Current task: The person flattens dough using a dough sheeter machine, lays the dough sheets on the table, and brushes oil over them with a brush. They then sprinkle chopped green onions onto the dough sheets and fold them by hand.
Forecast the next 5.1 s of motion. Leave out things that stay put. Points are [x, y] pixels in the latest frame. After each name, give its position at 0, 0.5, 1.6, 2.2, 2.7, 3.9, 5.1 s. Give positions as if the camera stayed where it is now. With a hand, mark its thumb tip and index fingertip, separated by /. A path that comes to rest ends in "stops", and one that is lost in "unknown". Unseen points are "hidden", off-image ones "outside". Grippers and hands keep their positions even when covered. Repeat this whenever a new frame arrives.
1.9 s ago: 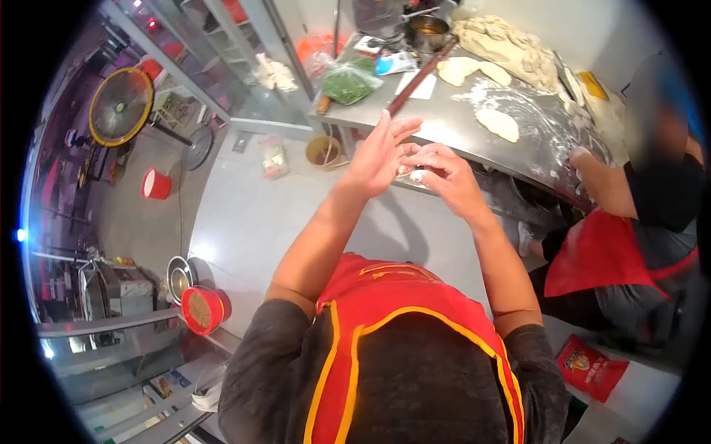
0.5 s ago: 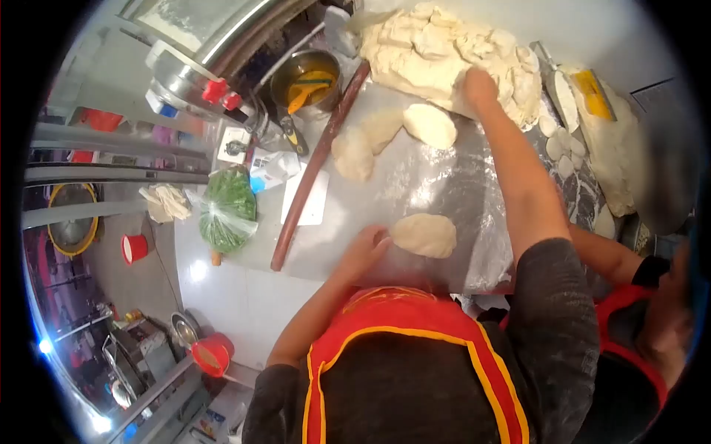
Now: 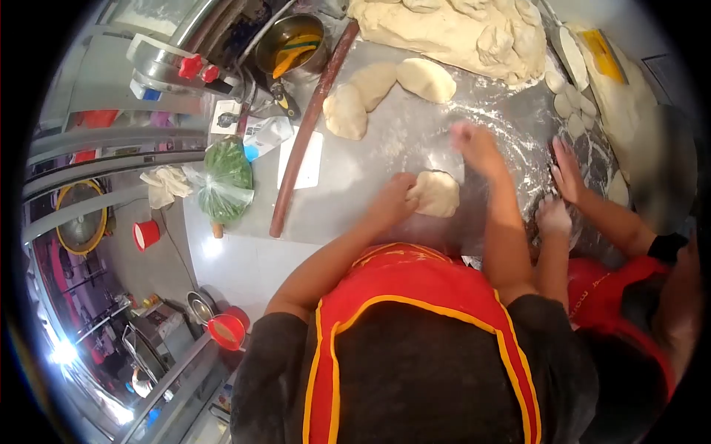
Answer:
pale dough piece: [435, 193] [374, 143] [164, 2] [164, 6] [171, 3] [231, 28] [253, 45]
left hand: [419, 198]/[411, 184] [345, 124]/[343, 108] [171, 6]/[174, 6] [174, 10]/[173, 6] [187, 9]/[183, 2] [183, 14]/[175, 8] [279, 74]/[294, 70]
right hand: [452, 137]/[456, 138] [388, 154]/[393, 132] [205, 137]/[203, 121] [281, 10]/[275, 15] outside [292, 34]/[291, 23] [318, 49]/[317, 36]

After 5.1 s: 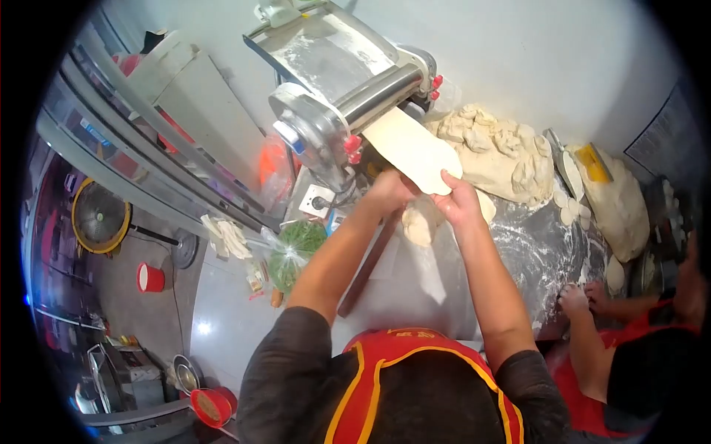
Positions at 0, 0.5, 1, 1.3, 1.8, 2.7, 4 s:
pale dough piece: [416, 152] [442, 192] [448, 298] [439, 297] stops
pale dough piece: [418, 225] [418, 225] [418, 225] [419, 224] [430, 209] [351, 75] [353, 83]
left hand: [412, 178]/[418, 179] [385, 149]/[417, 147] [409, 287]/[414, 282] [395, 284]/[395, 278] [418, 205]/[427, 197] [349, 89]/[349, 80] [348, 99]/[350, 92]
right hand: [444, 169]/[437, 160] [475, 219]/[469, 207] [495, 285]/[496, 276] [424, 228]/[435, 220] [440, 204]/[439, 187] [399, 146]/[400, 140] [386, 113]/[381, 112]

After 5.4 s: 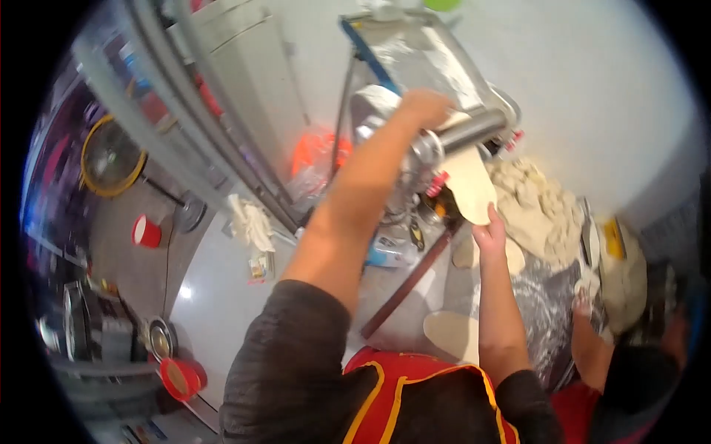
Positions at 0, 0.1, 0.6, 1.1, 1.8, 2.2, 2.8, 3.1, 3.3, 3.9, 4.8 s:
pale dough piece: [470, 181] [473, 185] [495, 207] [498, 233] [485, 296] [449, 294] [472, 299] [528, 310] [523, 309] [474, 295] [461, 293]
pale dough piece: [464, 253] [464, 253] [464, 253] [464, 253] [464, 253] [464, 253] [464, 253] [464, 253] [464, 253] [464, 253] [500, 216]
left hand: [444, 116]/[453, 108] [447, 115]/[452, 106] [500, 213]/[496, 213] [451, 182]/[475, 179] [449, 273]/[460, 272] [429, 282]/[439, 277] [460, 283]/[472, 282] [529, 297]/[532, 294] [519, 283]/[524, 279] [440, 279]/[444, 274] [495, 241]/[501, 237]
right hand: [492, 202]/[481, 194] [496, 207]/[486, 199] [518, 225]/[509, 215] [527, 255]/[521, 242] [517, 296]/[515, 292] [465, 311]/[460, 299] [527, 298]/[531, 289] [538, 311]/[510, 296] [542, 318]/[518, 304] [505, 302]/[509, 299] [522, 220]/[524, 210]

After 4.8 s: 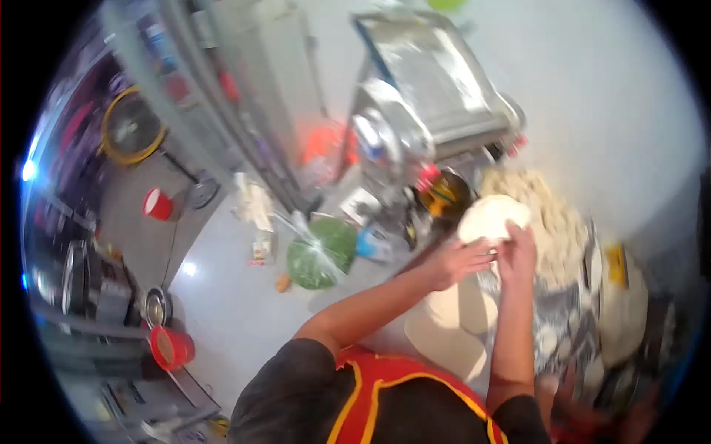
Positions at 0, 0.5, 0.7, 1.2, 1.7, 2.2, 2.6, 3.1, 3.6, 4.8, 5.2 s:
pale dough piece: [493, 220] [434, 68] [440, 77] [457, 101] [457, 108] [454, 108] [457, 111] [467, 173] [485, 175] [472, 197] [474, 217]
pale dough piece: [489, 310] [489, 310] [489, 310] [489, 310] [477, 279] [511, 331] hidden hidden hidden hidden hidden
left hand: [480, 241]/[488, 239] [424, 66]/[417, 62] unknown

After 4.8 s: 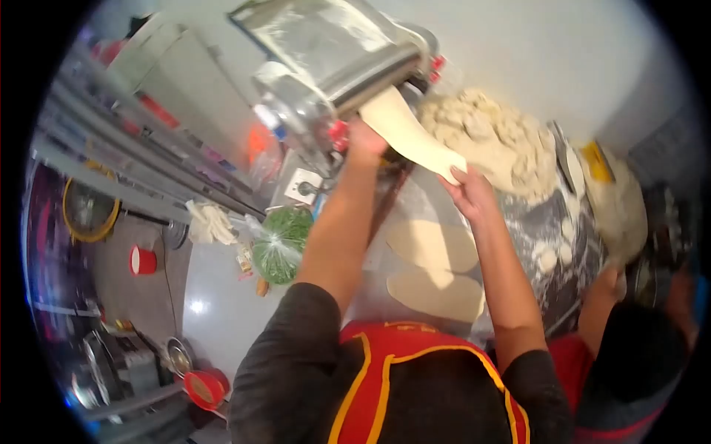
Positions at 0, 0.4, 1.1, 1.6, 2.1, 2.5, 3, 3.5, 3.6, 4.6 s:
pale dough piece: [411, 137] [428, 157] [454, 204] [441, 203] stops
pale dough piece: hidden hidden [498, 287] [499, 289] [438, 89] [318, 34] [339, 61] [344, 60] [344, 61] [376, 114]
left hand: [389, 115]/[386, 98] [379, 110]/[407, 108] [418, 189]/[419, 186] [446, 236]/[442, 223] [432, 86]/[424, 77] [311, 36]/[310, 28] [337, 58]/[328, 50] [344, 67]/[331, 63] stops
right hand: [452, 167]/[448, 157] [470, 194]/[465, 185] [510, 225]/[513, 218] [503, 291]/[509, 288] [459, 105]/[461, 83] [439, 141]/[443, 127] [387, 102]/[380, 102] [384, 93]/[377, 92] [384, 94]/[374, 93] [382, 106]/[375, 107]

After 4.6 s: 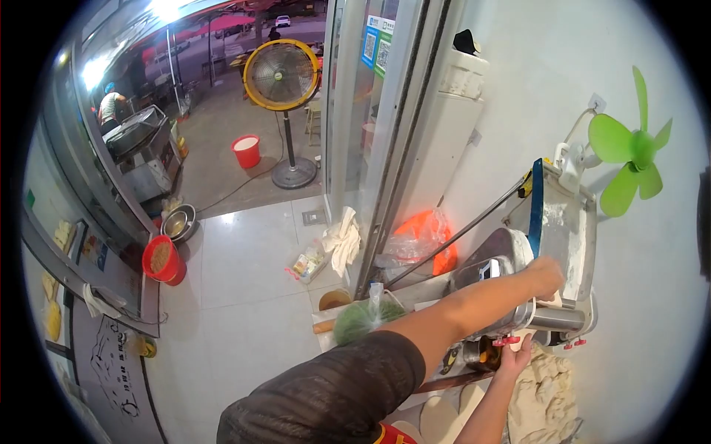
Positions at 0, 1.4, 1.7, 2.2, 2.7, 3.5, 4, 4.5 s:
pale dough piece: [524, 337] [529, 362] [528, 374] [518, 383] outside outside stops
orange-handled pastry brush: [489, 351] [489, 351] [489, 351] [489, 351] [489, 351] [489, 351] [489, 351] [501, 342]
left hand: [549, 300]/[545, 288] [486, 397]/[485, 394] [528, 341]/[538, 347] [523, 325]/[539, 333] [518, 443]/outside outside [393, 361]/[398, 352] [454, 373]/[454, 369]
right hand: [530, 334]/[525, 327] [535, 387]/[534, 378] [535, 400]/[535, 391] [516, 421]/[518, 410] outside outside outside [503, 348]/[508, 345]

